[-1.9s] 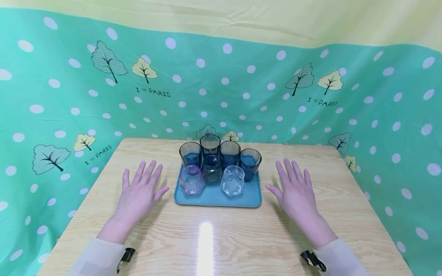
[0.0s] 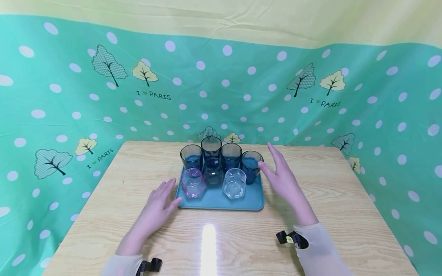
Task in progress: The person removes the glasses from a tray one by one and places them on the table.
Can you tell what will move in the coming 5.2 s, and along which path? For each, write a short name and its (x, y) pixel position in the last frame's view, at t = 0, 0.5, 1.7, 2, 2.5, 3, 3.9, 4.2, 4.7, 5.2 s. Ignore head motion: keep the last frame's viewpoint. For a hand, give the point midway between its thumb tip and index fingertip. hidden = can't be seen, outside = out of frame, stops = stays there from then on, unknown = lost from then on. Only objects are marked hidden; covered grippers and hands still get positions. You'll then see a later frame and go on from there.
smoky gray glass tumbler: (251, 166) (251, 166) (251, 166) (251, 166) (252, 166) (254, 165) (266, 158) (271, 157) (275, 157) (276, 158)
right hand: (263, 152) (261, 152) (250, 159) (250, 159) (249, 161) (252, 161) (266, 152) (271, 150) (276, 151) (278, 151)

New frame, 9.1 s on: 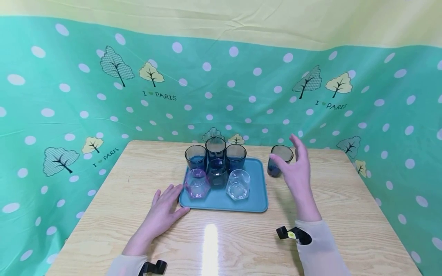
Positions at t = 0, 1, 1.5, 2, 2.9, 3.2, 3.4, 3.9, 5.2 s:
right hand: (281, 144) (240, 143) (233, 145) (231, 149) stops

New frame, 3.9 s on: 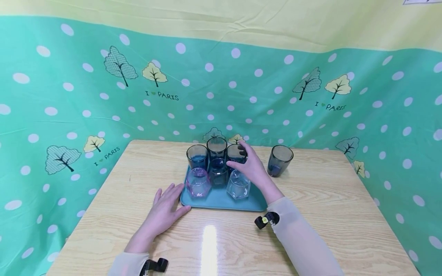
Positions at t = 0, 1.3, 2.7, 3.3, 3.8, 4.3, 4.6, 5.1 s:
smoky gray glass tumbler: (237, 156) (238, 156) (264, 151) (276, 157) (285, 160) (300, 158) (306, 158) (311, 158)
right hand: (231, 151) (234, 149) (262, 143) (276, 148) (286, 150) (302, 148) (308, 147) (314, 147)

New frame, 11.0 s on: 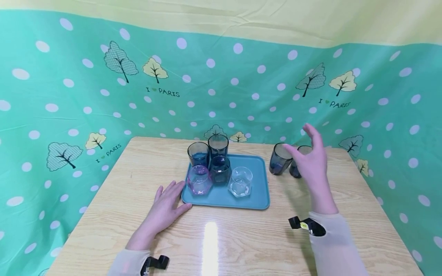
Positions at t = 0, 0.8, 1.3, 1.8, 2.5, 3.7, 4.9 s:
right hand: (295, 133) (243, 131) (228, 131) (219, 139) (215, 142) unknown

